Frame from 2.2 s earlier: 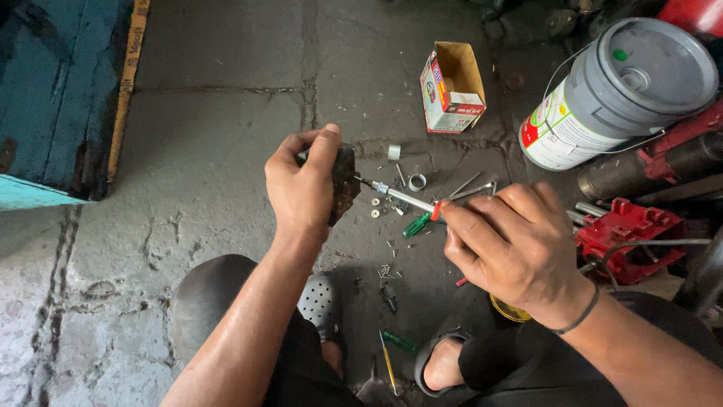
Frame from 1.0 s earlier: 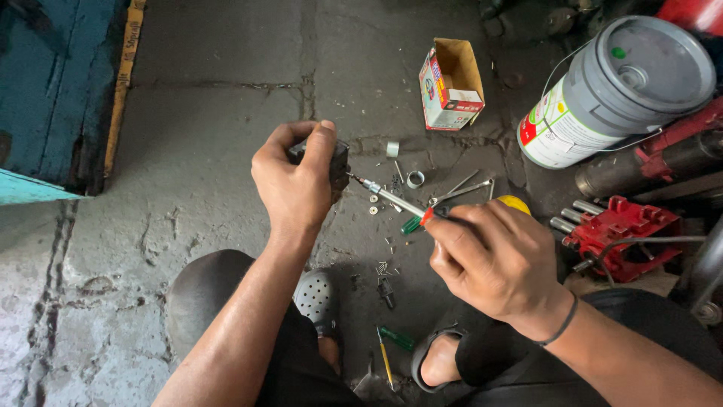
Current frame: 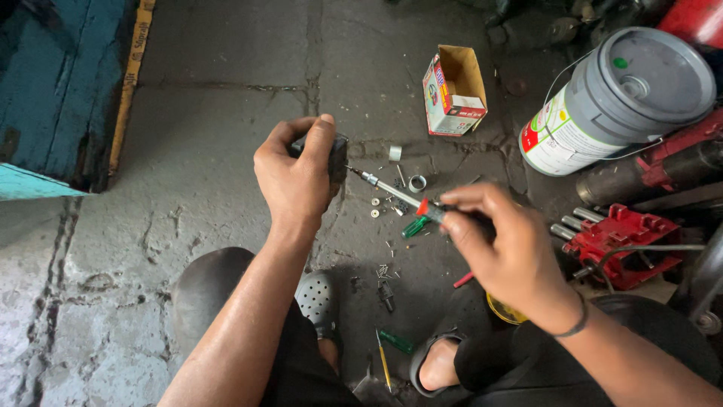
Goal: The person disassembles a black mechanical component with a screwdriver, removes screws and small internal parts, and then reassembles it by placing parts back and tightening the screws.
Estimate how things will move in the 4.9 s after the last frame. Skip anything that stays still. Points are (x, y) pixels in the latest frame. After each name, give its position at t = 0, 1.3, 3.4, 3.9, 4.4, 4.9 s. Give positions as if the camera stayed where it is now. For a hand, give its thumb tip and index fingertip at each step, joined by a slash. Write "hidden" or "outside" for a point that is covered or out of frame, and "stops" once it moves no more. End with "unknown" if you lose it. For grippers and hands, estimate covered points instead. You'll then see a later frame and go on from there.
black mechanical component: (334, 163) (326, 171) (332, 132) (322, 145) (340, 154) (347, 164)
red and black handled screwdriver: (424, 208) (429, 175) hidden (433, 210) (440, 206) (441, 220)
left hand: (324, 118)/(320, 125) (298, 113)/(311, 129) (354, 114)/(341, 119) (339, 119)/(331, 128) (349, 126)/(340, 134) (357, 139)/(348, 144)
right hand: (449, 221)/(452, 203) (487, 206)/(490, 171) unknown

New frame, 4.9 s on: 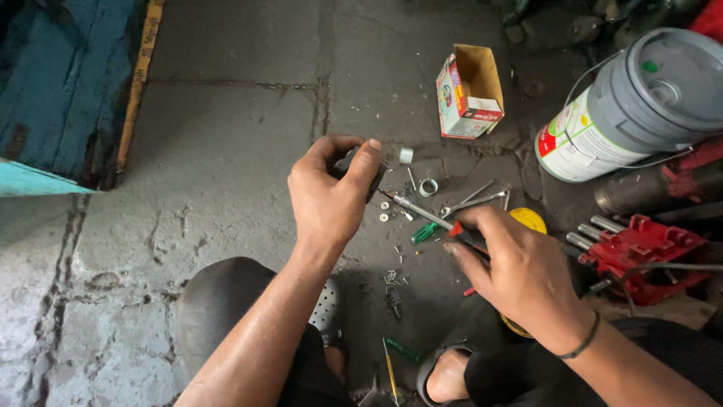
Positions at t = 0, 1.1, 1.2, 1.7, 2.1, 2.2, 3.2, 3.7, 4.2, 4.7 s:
black mechanical component: (359, 170) (366, 187) (366, 189) (367, 196) (367, 196) (369, 196) (365, 214) stops
red and black handled screwdriver: (456, 230) (446, 260) (448, 260) (476, 238) (467, 249) (473, 250) (466, 238) (473, 225) (467, 245) (471, 240)
left hand: (371, 144)/(360, 147) (361, 145)/(363, 160) (357, 143)/(363, 161) (369, 151)/(372, 135) (369, 155)/(392, 140) (370, 162)/(398, 139) (382, 154)/(383, 161) (376, 151)/(378, 161) (382, 157)/(383, 161) (381, 157)/(381, 166)
right hand: (450, 250)/(464, 222) (451, 247)/(440, 273) (454, 249)/(446, 274) (458, 251)/(476, 231) (464, 256)/(461, 270) (466, 258)/(464, 268) (462, 250)/(468, 243) (465, 243)/(475, 216) (464, 261)/(473, 245) (463, 259)/(466, 232)

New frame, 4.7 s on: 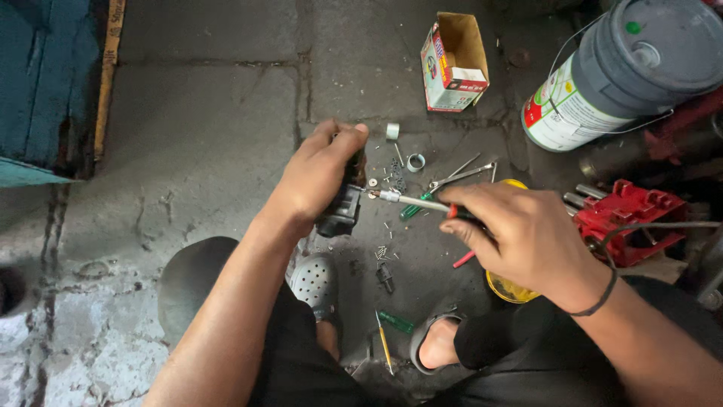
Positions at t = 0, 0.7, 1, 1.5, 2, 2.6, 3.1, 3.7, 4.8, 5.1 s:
red and black handled screwdriver: (452, 210) (443, 206) (432, 245) (444, 217) (436, 217) (431, 245) (429, 236) (438, 222) (442, 232) (449, 208)
left hand: (359, 131)/(361, 142) (351, 129)/(350, 148) (369, 154)/(359, 152) (357, 129)/(360, 145) (355, 131)/(353, 141) (366, 148)/(369, 150) (370, 145)/(370, 147) (363, 138)/(360, 140) (368, 151)/(366, 152) (365, 139)/(362, 145)
right hand: (445, 230)/(447, 203) (434, 225)/(445, 198) (427, 240)/(431, 246) (431, 235)/(449, 216) (423, 239)/(438, 222) (424, 265)/(433, 255) (418, 241)/(441, 253) (417, 234)/(440, 233) (417, 242)/(447, 238) (430, 219)/(452, 212)

